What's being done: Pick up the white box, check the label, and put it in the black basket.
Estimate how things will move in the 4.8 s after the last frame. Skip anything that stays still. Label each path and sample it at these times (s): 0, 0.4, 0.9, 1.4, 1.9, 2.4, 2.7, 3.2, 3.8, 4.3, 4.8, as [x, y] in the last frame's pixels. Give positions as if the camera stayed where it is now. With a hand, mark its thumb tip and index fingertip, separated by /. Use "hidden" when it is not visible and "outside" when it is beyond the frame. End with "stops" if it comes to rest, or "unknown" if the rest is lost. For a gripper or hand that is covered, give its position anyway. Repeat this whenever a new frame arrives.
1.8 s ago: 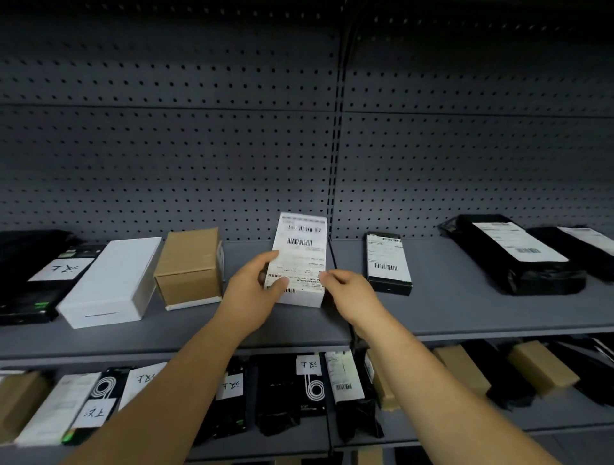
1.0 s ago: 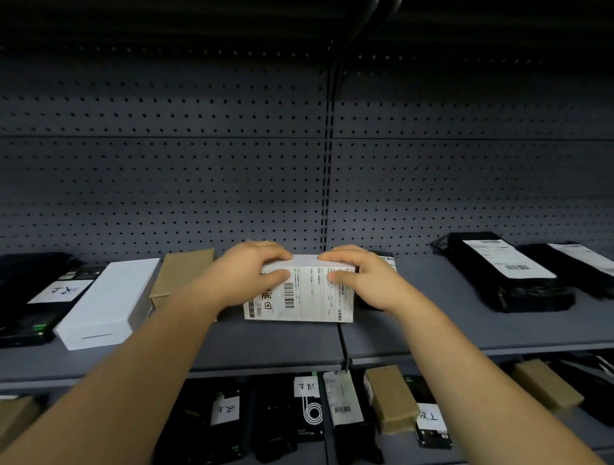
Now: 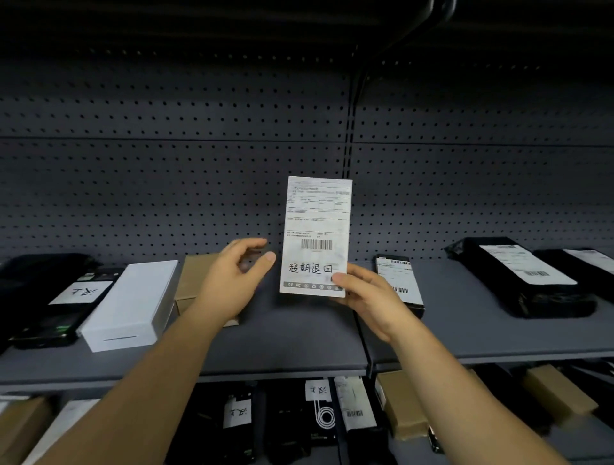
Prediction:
white box with gray-striped label: [317, 236] [314, 251] [501, 342] hidden hidden hidden hidden hidden hidden outside outside
left hand: [269, 253]/[267, 240] [264, 289]/[265, 267] [362, 362]/[362, 324] outside unknown
right hand: [332, 281]/[324, 272] [339, 295]/[329, 284] [475, 370]/[452, 346] unknown

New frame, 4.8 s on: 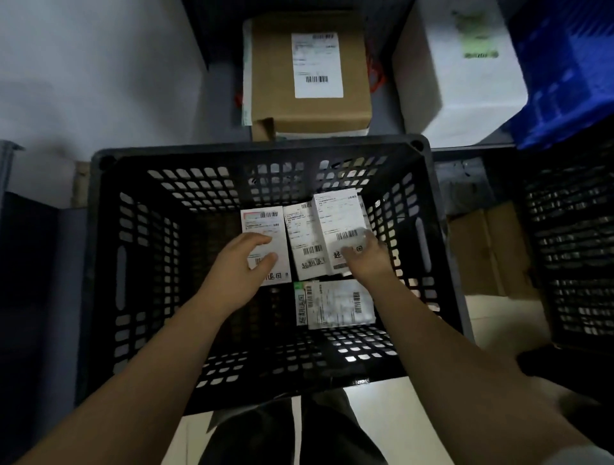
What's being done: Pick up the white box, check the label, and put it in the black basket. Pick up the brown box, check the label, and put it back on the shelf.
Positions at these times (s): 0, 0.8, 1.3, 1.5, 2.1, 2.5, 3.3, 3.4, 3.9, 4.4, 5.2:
white box with gray-striped label: [342, 228] [356, 234] outside outside hidden hidden hidden hidden hidden hidden hidden
left hand: [274, 255]/[272, 239] [263, 277]/[260, 257] outside unknown
right hand: [343, 247]/[364, 231] [342, 256]/[374, 225] outside/[239, 372] outside unknown

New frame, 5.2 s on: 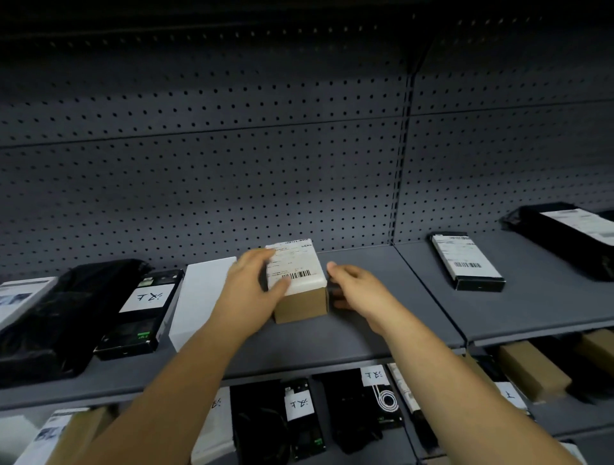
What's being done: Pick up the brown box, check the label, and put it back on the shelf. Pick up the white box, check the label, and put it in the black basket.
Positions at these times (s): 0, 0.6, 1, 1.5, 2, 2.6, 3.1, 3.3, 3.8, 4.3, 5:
brown cardboard box: [297, 280] [304, 256] [307, 253] [312, 250] [321, 260] [322, 270] stops
white box with plain label: [200, 299] [200, 299] [200, 299] [200, 299] [200, 299] [200, 299] [208, 302] [208, 289] [216, 287] [230, 295] [231, 301]
left hand: [286, 275]/[275, 250] [281, 288]/[279, 269] [263, 292]/[257, 268] [262, 296]/[256, 272] [262, 297]/[256, 276] [234, 303]/[230, 285] [203, 335]/[180, 296] [197, 317]/[180, 277] [211, 318]/[204, 287] [215, 309]/[213, 286] [211, 279]/[209, 248]
right hand: [328, 261]/[324, 275] [325, 287]/[325, 266] [329, 287]/[333, 263] [337, 289]/[337, 259] [340, 272]/[344, 269] [342, 259]/[349, 254] [210, 307]/[221, 287] [219, 293]/[226, 288] [212, 279]/[218, 263] [247, 296]/[241, 308] [251, 279]/[238, 265]

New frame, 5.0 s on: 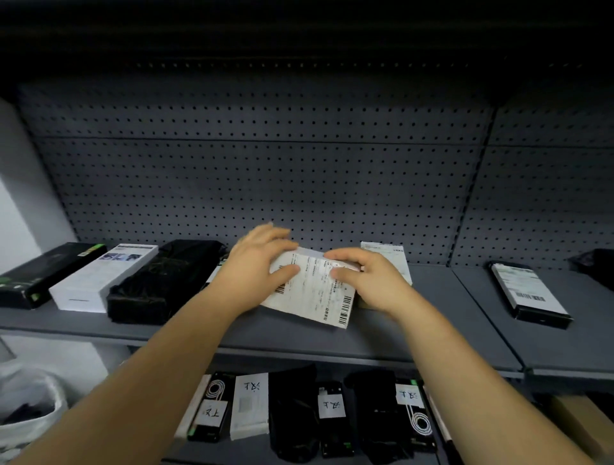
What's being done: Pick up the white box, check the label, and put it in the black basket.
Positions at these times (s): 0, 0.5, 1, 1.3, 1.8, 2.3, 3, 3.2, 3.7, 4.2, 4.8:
white box with plain label: [307, 287] [299, 263] [281, 239] [282, 238] [236, 235] outside hidden hidden hidden hidden hidden
left hand: [298, 264]/[297, 239] [282, 256]/[286, 239] [262, 243]/[259, 238] [258, 244]/[260, 237] [229, 271]/[236, 249] [485, 395]/[509, 363] unknown
right hand: [329, 270]/[322, 256] [333, 237]/[341, 205] [301, 268]/[297, 262] [309, 271]/[301, 267] [301, 273]/[292, 268] outside unknown

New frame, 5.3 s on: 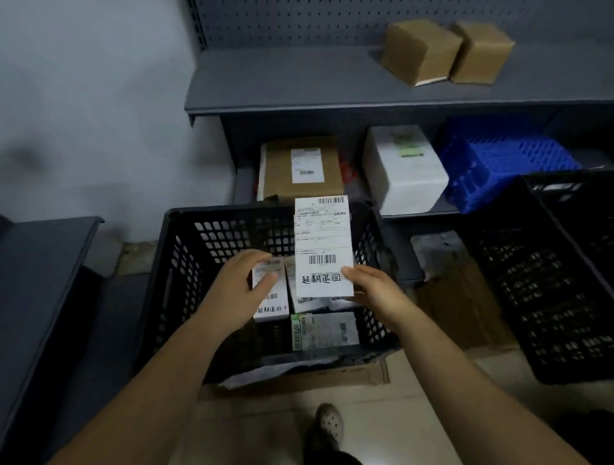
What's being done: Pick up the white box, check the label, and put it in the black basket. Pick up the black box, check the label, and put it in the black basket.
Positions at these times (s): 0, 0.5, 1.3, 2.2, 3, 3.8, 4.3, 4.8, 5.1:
white box with plain label: [322, 246] [300, 267] [303, 270] outside hidden hidden hidden hidden hidden
left hand: [275, 272]/[274, 255] [270, 276]/[267, 267] [254, 282]/[254, 272] unknown
right hand: [343, 271]/[334, 273] [310, 276]/[315, 280] [291, 300]/[295, 271] outside unknown

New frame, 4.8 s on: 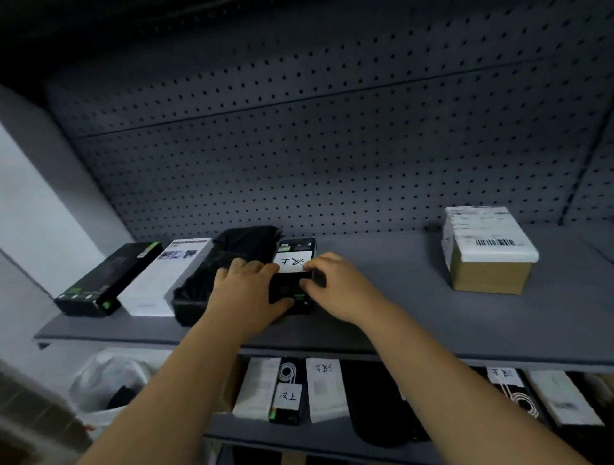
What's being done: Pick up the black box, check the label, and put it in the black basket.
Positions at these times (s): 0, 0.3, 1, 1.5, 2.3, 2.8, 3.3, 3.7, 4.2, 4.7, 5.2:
slim black box with green accents: [293, 273] [296, 271] [332, 262] [338, 234] [348, 255] [323, 221] [328, 210] [507, 306] hidden hidden hidden
left hand: [295, 295]/[277, 260] [294, 300]/[282, 260] [329, 297]/[327, 275] [335, 286]/[332, 250] [330, 243]/[335, 228] [299, 230]/[296, 219] [270, 260]/[275, 233] [352, 335]/[373, 298] unknown
right hand: [300, 278]/[302, 265] [302, 283]/[305, 272] [349, 266]/[352, 259] [358, 268]/[357, 250] [386, 216]/[380, 191] [342, 259]/[335, 258] [336, 254]/[326, 252] [486, 384]/[469, 369] unknown

